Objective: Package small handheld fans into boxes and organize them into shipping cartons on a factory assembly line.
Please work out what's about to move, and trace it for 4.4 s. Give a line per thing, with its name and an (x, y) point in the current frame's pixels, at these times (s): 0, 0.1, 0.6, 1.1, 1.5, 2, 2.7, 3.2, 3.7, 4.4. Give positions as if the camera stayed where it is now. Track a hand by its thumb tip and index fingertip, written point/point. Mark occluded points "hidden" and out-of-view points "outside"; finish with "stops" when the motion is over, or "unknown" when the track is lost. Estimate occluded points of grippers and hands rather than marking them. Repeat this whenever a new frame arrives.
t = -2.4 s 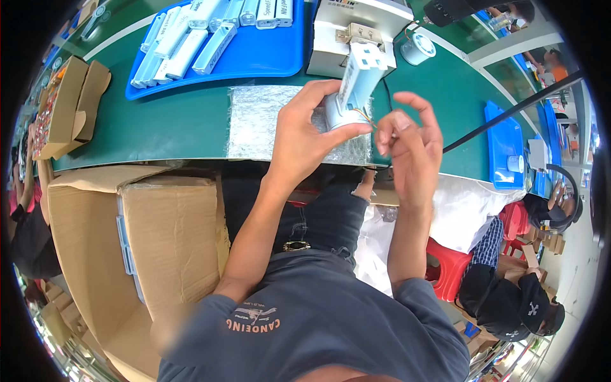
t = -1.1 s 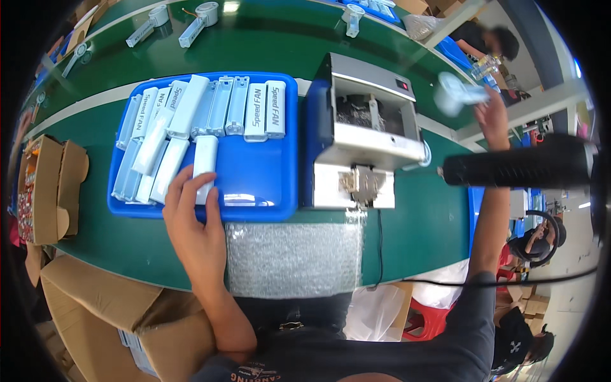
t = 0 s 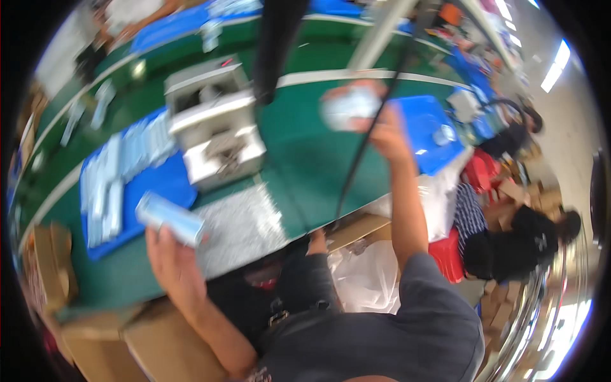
light blue fan handle shell: (171, 220) (185, 207) (208, 210) (224, 215) (223, 221) (212, 210) (269, 164) (278, 177) (274, 172) (387, 232)
round fan head with wires: (349, 108) (431, 171) (281, 278) (294, 259) (294, 241) (256, 225) (248, 199) (250, 202) (257, 202) (345, 278)
left hand: (160, 230)/(162, 203) (176, 216)/(185, 192) (206, 214)/(210, 189) (235, 230)/(218, 198) (229, 236)/(217, 207) (199, 218)/(204, 194) (262, 205)/(231, 158) (274, 213)/(252, 177) (277, 210)/(253, 178) (297, 272)/(297, 226)
right hand: (362, 132)/(357, 90) (449, 199)/(434, 141) (285, 283)/(256, 260) (332, 209)/(255, 236) (307, 194)/(253, 228) (262, 242)/(254, 201) (266, 192)/(263, 163) (272, 191)/(265, 169) (282, 194)/(289, 190) (417, 205)/(395, 204)

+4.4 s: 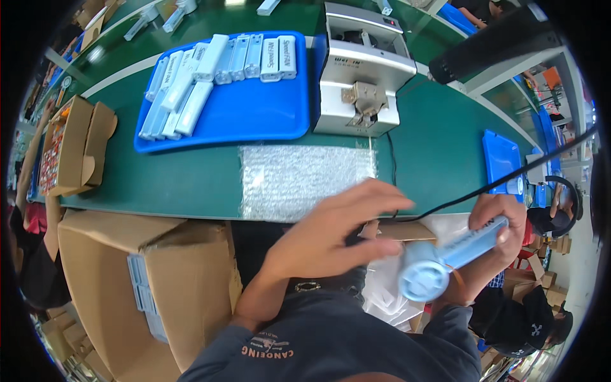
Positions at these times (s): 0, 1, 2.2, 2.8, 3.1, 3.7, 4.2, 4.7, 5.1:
light blue fan handle shell: (473, 244) (418, 26) hidden hidden hidden hidden hidden hidden hidden
round fan head with wires: (423, 273) (412, 14) hidden hidden hidden hidden hidden hidden hidden
light blue fan handle shell: hidden hidden (267, 143) (265, 145) (261, 148) (288, 141) (373, 143) (382, 151) (380, 163)
round fan head with wires: hidden hidden (498, 249) (329, 174) (326, 191) (333, 181) (349, 190) (336, 177) (347, 176)
left hand: (390, 253)/(403, 207) (225, 130)/(225, 118) (289, 157)/(279, 132) (269, 141)/(284, 132) (261, 144)/(280, 136) (320, 154)/(300, 128) (363, 199)/(345, 148) (348, 188)/(335, 145) (359, 191)/(346, 146)
right hand: (503, 231)/(476, 222) (430, 32)/(425, 35) (504, 264)/(501, 224) (329, 178)/(328, 170) (321, 178)/(321, 169) (334, 186)/(353, 151) (353, 171)/(366, 135) (367, 170)/(380, 130) (369, 176)/(372, 141)

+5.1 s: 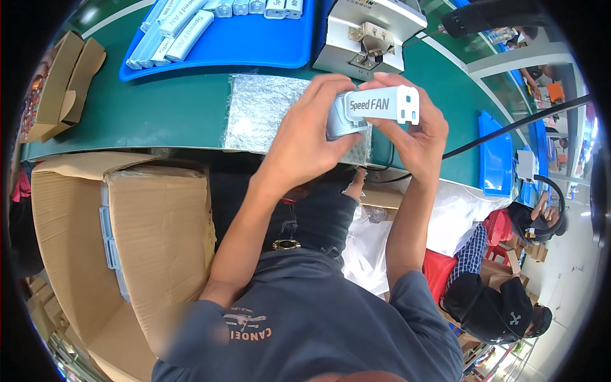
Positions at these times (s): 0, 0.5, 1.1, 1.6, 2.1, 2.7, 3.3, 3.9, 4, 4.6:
light blue fan handle shell: (382, 104) (381, 107) (377, 115) (374, 99) (369, 80) (373, 90) (369, 84) (374, 69) (370, 70) (465, 239)
round fan head with wires: (344, 117) (341, 116) (340, 117) (340, 119) (341, 111) (338, 119) (336, 113) (331, 117) (324, 125) (411, 287)
left hand: (354, 135)/(346, 86) (356, 139)/(357, 87) (353, 139)/(354, 89) (363, 136)/(358, 91) (365, 128)/(353, 88) (356, 126)/(359, 86) (354, 124)/(356, 86) (353, 105)/(348, 78) (339, 92)/(349, 85) (383, 169)/(395, 157)
right hand: (369, 117)/(377, 79) (371, 122)/(376, 81) (373, 128)/(375, 89) (367, 113)/(372, 82) (381, 118)/(393, 99) (366, 109)/(375, 95) (367, 118)/(370, 102) (411, 120)/(378, 103) (432, 122)/(408, 92) (503, 223)/(463, 202)

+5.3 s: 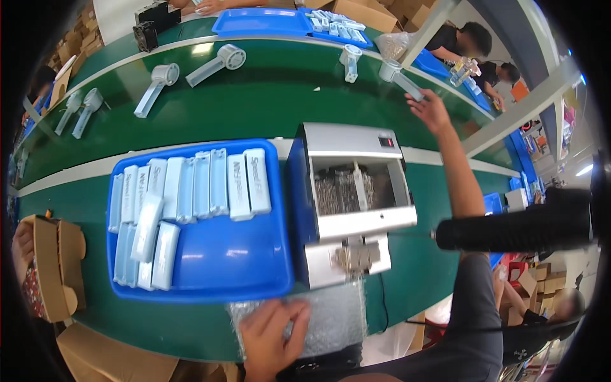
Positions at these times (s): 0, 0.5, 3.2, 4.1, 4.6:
left hand: (304, 310)/(302, 309) (298, 307)/(296, 305) (116, 359)/(119, 370) outside/(141, 375) outside/(140, 375)
right hand: (424, 91)/(416, 92) (414, 106)/(405, 106) (162, 285)/(133, 255) (196, 334)/(167, 315) (195, 329)/(173, 315)

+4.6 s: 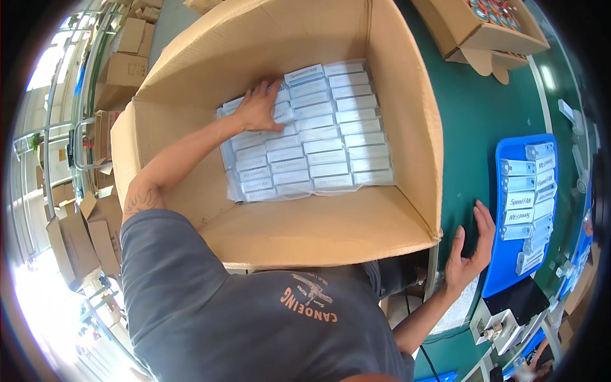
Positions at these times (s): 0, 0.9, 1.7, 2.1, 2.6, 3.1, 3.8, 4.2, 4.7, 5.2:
bunch of fan handle shells: (277, 105) (281, 122) (504, 269) (511, 266) (511, 262) stops
left hand: (279, 126)/(280, 77) (286, 134)/(295, 100) (508, 288)/(527, 238) (488, 266)/(521, 251) (484, 247)/(508, 253) (496, 208)/(522, 192) (498, 208)/(518, 216) (502, 199)/(521, 177) (521, 166)/(523, 140) (523, 199)/(529, 190)
right hand: (466, 226)/(479, 207) (469, 237)/(480, 222) (522, 282)/(522, 273) (500, 270)/(517, 275) (490, 265)/(507, 266) (490, 258)/(504, 256) (488, 255)/(506, 252) stops

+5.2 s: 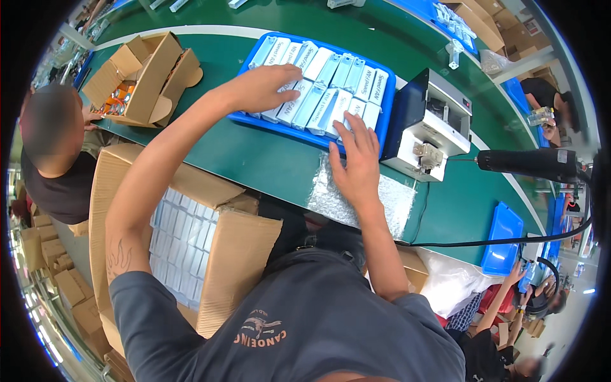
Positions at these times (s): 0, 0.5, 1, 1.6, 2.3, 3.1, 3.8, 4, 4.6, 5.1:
light blue fan handle shell: hidden hidden hidden (180, 206) (155, 243) (240, 83) (245, 85) (249, 87) (235, 91) (242, 84)
left hand: (296, 89)/(297, 77) (295, 88)/(302, 66) (287, 82)/(287, 60) (188, 213)/(181, 208) (149, 237)/(147, 237) (243, 73)/(241, 71) (243, 75)/(239, 73) (249, 77)/(245, 78) (237, 81)/(238, 75) (239, 72)/(237, 63)
right hand: (335, 147)/(339, 125) (336, 147)/(340, 124) (338, 149)/(342, 126) (351, 138)/(348, 119) (354, 145)/(348, 133) (340, 150)/(338, 139) (336, 154)/(334, 143) (335, 155)/(334, 145) (335, 154)/(334, 146) (332, 158)/(331, 149)

